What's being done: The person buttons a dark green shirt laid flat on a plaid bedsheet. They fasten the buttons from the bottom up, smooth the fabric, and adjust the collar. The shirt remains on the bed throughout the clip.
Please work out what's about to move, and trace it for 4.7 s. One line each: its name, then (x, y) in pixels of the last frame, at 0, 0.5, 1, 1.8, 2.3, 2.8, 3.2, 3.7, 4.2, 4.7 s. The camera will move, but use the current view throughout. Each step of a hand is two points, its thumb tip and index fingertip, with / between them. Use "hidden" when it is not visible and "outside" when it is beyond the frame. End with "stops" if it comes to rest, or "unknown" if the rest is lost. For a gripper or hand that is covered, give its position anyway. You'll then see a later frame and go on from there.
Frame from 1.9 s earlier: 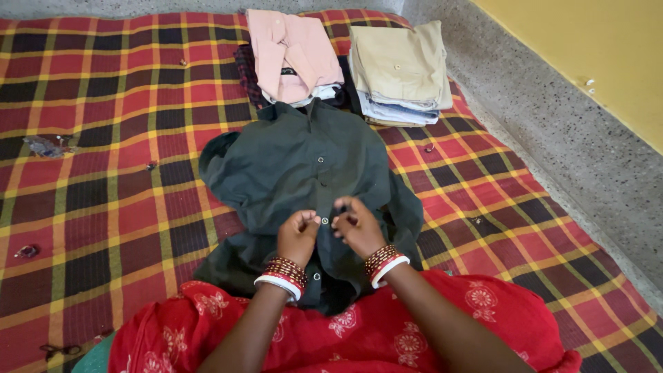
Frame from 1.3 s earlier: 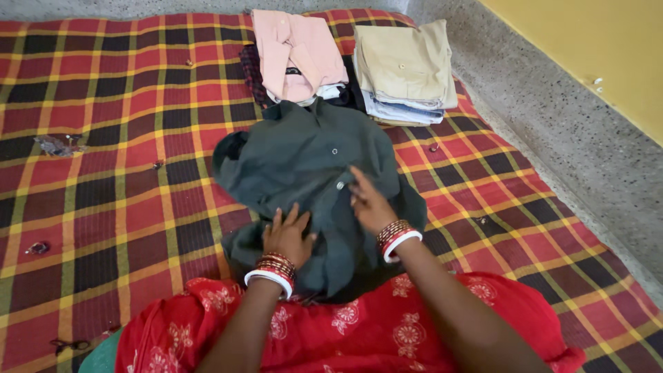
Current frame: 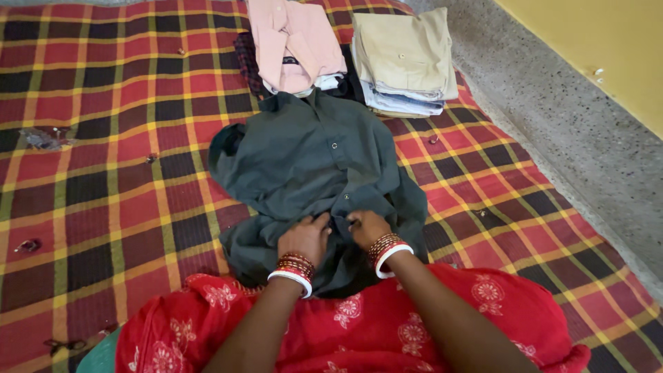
left hand: (328, 229)/(326, 217) (332, 234)/(326, 226) (326, 222)/(328, 218) (331, 216)/(330, 214) (333, 212)/(327, 210) (326, 206)/(325, 204) (326, 203)/(323, 195) (325, 241)/(319, 216) (326, 250)/(313, 214) (329, 250)/(331, 242)
right hand: (350, 228)/(348, 220) (343, 231)/(344, 224) (349, 223)/(355, 215) (342, 215)/(342, 214) (337, 215)/(342, 216) (339, 209)/(339, 212) (353, 207)/(357, 209) (350, 218)/(359, 213) (345, 237)/(346, 232) (350, 245)/(348, 239)

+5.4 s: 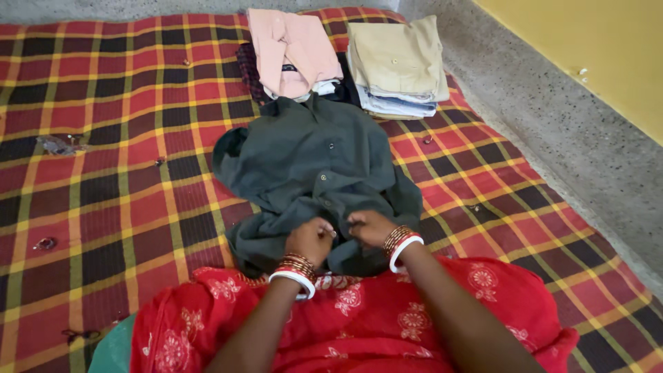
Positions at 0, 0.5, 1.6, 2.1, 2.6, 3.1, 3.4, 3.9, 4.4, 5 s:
dark green button-up shirt: (319, 186) (321, 184) (321, 186) (322, 184) (320, 184) (319, 185) (317, 186) (319, 187) (321, 195) (317, 236)
left hand: (333, 233)/(329, 229) (329, 213)/(327, 209) (333, 217)/(330, 212) (332, 214)/(331, 214) (326, 213)/(325, 209) (328, 213)/(326, 210) (329, 216)/(327, 208) (307, 184)/(300, 174) (267, 179)/(273, 147) (286, 201)/(274, 196)
right hand: (349, 230)/(347, 226) (350, 212)/(356, 213) (344, 212)/(343, 211) (338, 217)/(342, 216) (336, 213)/(336, 212) (336, 220)/(340, 214) (343, 213)/(340, 216) (341, 180)/(341, 174) (371, 169)/(358, 148) (371, 218)/(378, 220)

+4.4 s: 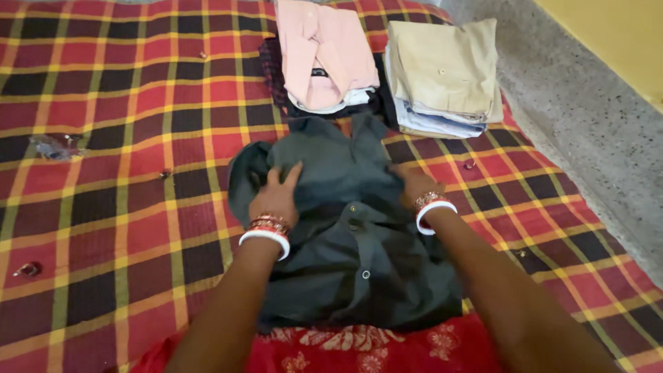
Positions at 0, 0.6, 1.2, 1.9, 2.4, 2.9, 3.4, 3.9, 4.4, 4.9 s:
dark green button-up shirt: (347, 223) (340, 270) (343, 269) (369, 264) (386, 300) (369, 276) (366, 292) (361, 259) (369, 298) (345, 272)
left hand: (289, 204)/(298, 167) (309, 231)/(295, 221) (333, 227)/(320, 209) (318, 199)/(285, 156) (402, 231)/(417, 175) (370, 205)/(368, 152) (404, 222)/(396, 177) (267, 146)/(263, 137) (398, 216)/(352, 156) (287, 193)/(246, 153)
right hand: (405, 196)/(392, 170) (402, 254)/(409, 254) (375, 227)/(373, 223) (444, 197)/(443, 179) (425, 211)/(418, 178) (439, 226)/(436, 208) (439, 194)/(425, 168) (483, 221)/(473, 203) (394, 198)/(376, 167) (373, 243)/(370, 219)

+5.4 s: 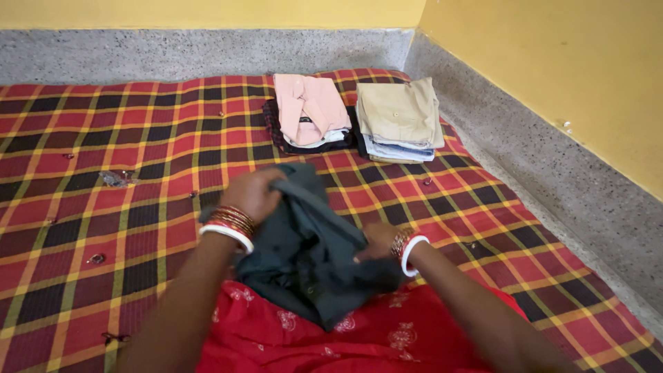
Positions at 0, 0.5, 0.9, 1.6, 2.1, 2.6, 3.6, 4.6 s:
dark green button-up shirt: (309, 249) (334, 211) (338, 210) (324, 182) (320, 203) (326, 246) (309, 244) (316, 236)
left hand: (277, 190)/(282, 177) (220, 162)/(231, 150) (243, 181)/(242, 174) (208, 130)/(206, 122) (243, 210)/(257, 197) (300, 265)/(279, 261) (236, 190)/(225, 188) (278, 211)/(263, 194)
right hand: (357, 260)/(362, 245) (420, 175)/(419, 156) (467, 166)/(461, 156) (446, 135)/(443, 138) (454, 208)/(453, 208) (429, 248)/(438, 244) (393, 197)/(393, 194) (370, 216)/(377, 199)

